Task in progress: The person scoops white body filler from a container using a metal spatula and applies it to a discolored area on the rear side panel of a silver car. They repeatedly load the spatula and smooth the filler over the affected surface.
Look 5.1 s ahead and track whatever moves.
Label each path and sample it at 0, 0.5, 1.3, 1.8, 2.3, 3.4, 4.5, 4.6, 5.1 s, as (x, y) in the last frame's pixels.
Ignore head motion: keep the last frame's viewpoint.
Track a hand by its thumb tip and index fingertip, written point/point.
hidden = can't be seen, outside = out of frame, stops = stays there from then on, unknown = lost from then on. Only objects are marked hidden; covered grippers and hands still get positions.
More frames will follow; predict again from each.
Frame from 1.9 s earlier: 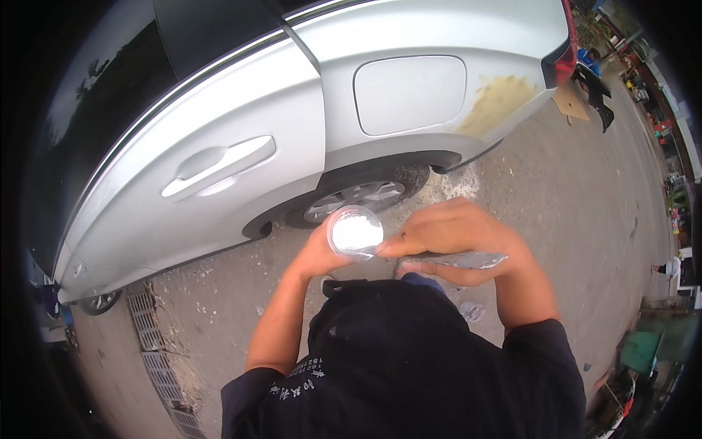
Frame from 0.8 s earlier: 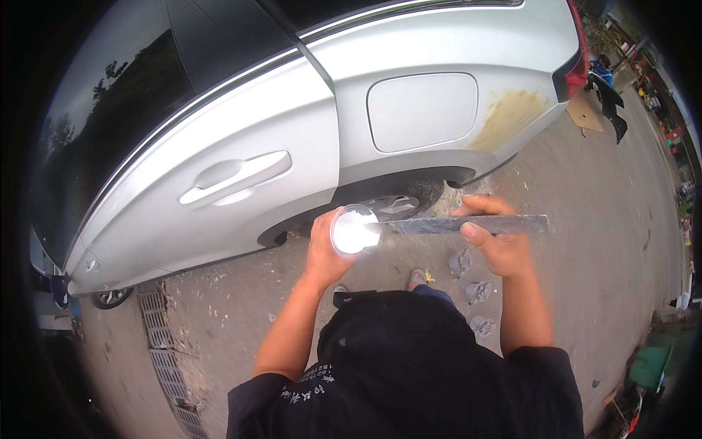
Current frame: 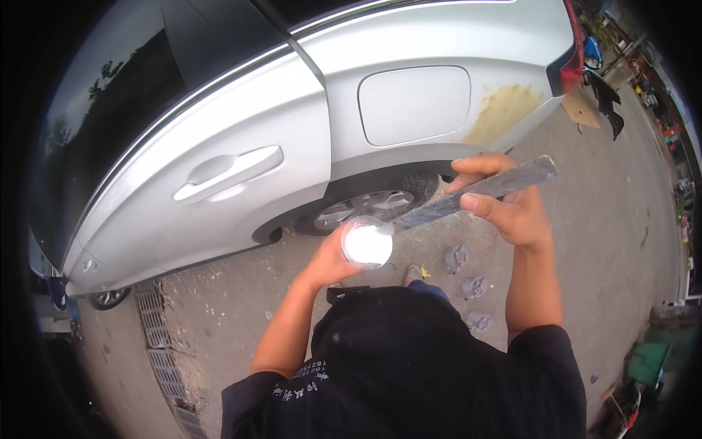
clear plastic cup of white filler: (367, 244) (362, 232) (336, 220) (338, 215) (333, 211) (313, 215) (290, 212) (295, 215) (308, 223)
long flat metal spatula: (466, 199) (445, 269) (432, 190) (417, 178) (406, 170) (370, 175) (381, 178) (384, 181) (360, 192)
left hand: (373, 268)/(367, 223) (370, 249)/(354, 208) (350, 237)/(320, 201) (353, 232)/(322, 201) (348, 224)/(320, 201) (316, 233)/(286, 196) (308, 230)/(271, 203) (311, 234)/(276, 204) (311, 244)/(292, 202)
right hand: (463, 212)/(450, 176) (423, 273)/(391, 248) (480, 175)/(479, 152) (472, 163)/(470, 142) (454, 159)/(451, 138) (385, 160)/(386, 129) (424, 161)/(422, 138) (427, 166)/(428, 143) (360, 187)/(380, 146)

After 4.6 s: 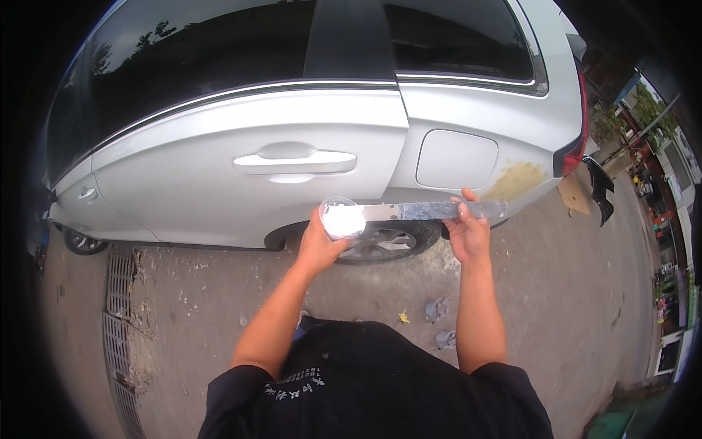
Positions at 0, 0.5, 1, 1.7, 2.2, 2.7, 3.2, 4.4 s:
clear plastic cup of white filler: (342, 218) (353, 228) (357, 210) (371, 209) (373, 196) (372, 181) (382, 173) (386, 165)
long flat metal spatula: (426, 211) (424, 208) (441, 186) (460, 182) (461, 162) (451, 167) (450, 165) (450, 154)
left hand: (353, 238)/(327, 204) (349, 247)/(344, 207) (355, 232)/(346, 188) (375, 230)/(361, 190) (370, 216)/(356, 175) (381, 199)/(359, 164) (394, 187)/(369, 160) (398, 179)/(371, 158)
right hand: (463, 206)/(464, 191) (430, 202)/(444, 180) (466, 170)/(459, 158) (473, 180)/(468, 152) (477, 158)/(474, 129) (494, 154)/(490, 139) (505, 163)/(503, 149) (503, 156)/(502, 142)

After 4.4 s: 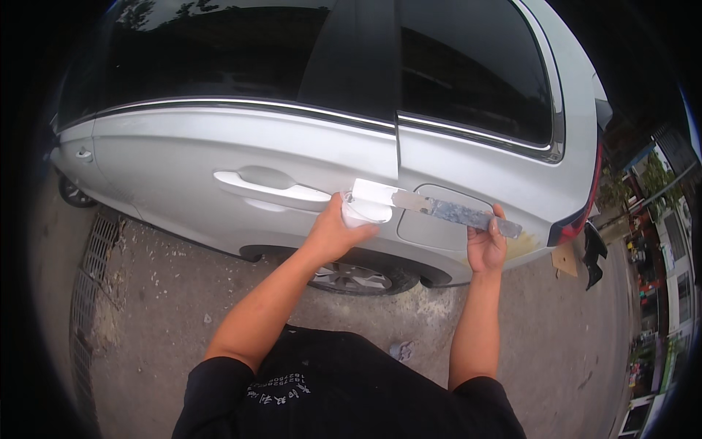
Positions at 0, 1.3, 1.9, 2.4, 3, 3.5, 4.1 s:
clear plastic cup of white filler: (365, 210) (330, 300) (333, 300) (330, 264) (332, 259) (338, 265) (363, 279)
long flat metal spatula: (439, 209) (391, 285) (400, 282) (401, 256) (399, 253) (412, 261) (454, 280)
left hand: (373, 228)/(352, 198) (322, 317)/(330, 281) (338, 317)/(322, 285) (340, 282)/(317, 251) (343, 277)/(318, 251) (349, 282)/(325, 255) (372, 297)/(355, 265)
right hand: (494, 221)/(497, 205) (398, 291)/(402, 266) (411, 274)/(411, 252) (441, 247)/(442, 229) (445, 254)/(446, 237) (454, 262)/(455, 244) (470, 278)/(469, 261)

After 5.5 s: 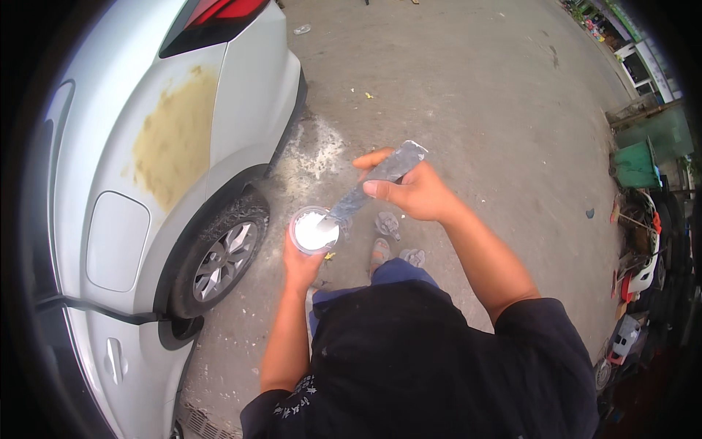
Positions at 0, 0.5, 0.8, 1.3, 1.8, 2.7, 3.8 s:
clear plastic cup of white filler: (315, 230) (315, 208) (306, 201) (304, 189) (330, 138) (300, 88) (285, 60)
long flat metal spatula: (371, 184) (360, 159) (337, 158) (326, 127) (356, 54) outside outside
left hand: (330, 242)/(304, 216) (331, 219)/(304, 193) (322, 214)/(294, 188) (317, 202)/(286, 179) (344, 148)/(307, 139) (320, 90)/(280, 91) (303, 54)/(270, 72)
right hand: (364, 188)/(356, 165) (354, 165)/(342, 144) (332, 165)/(322, 142) (324, 129)/(310, 111) (356, 52)/(338, 45) outside outside

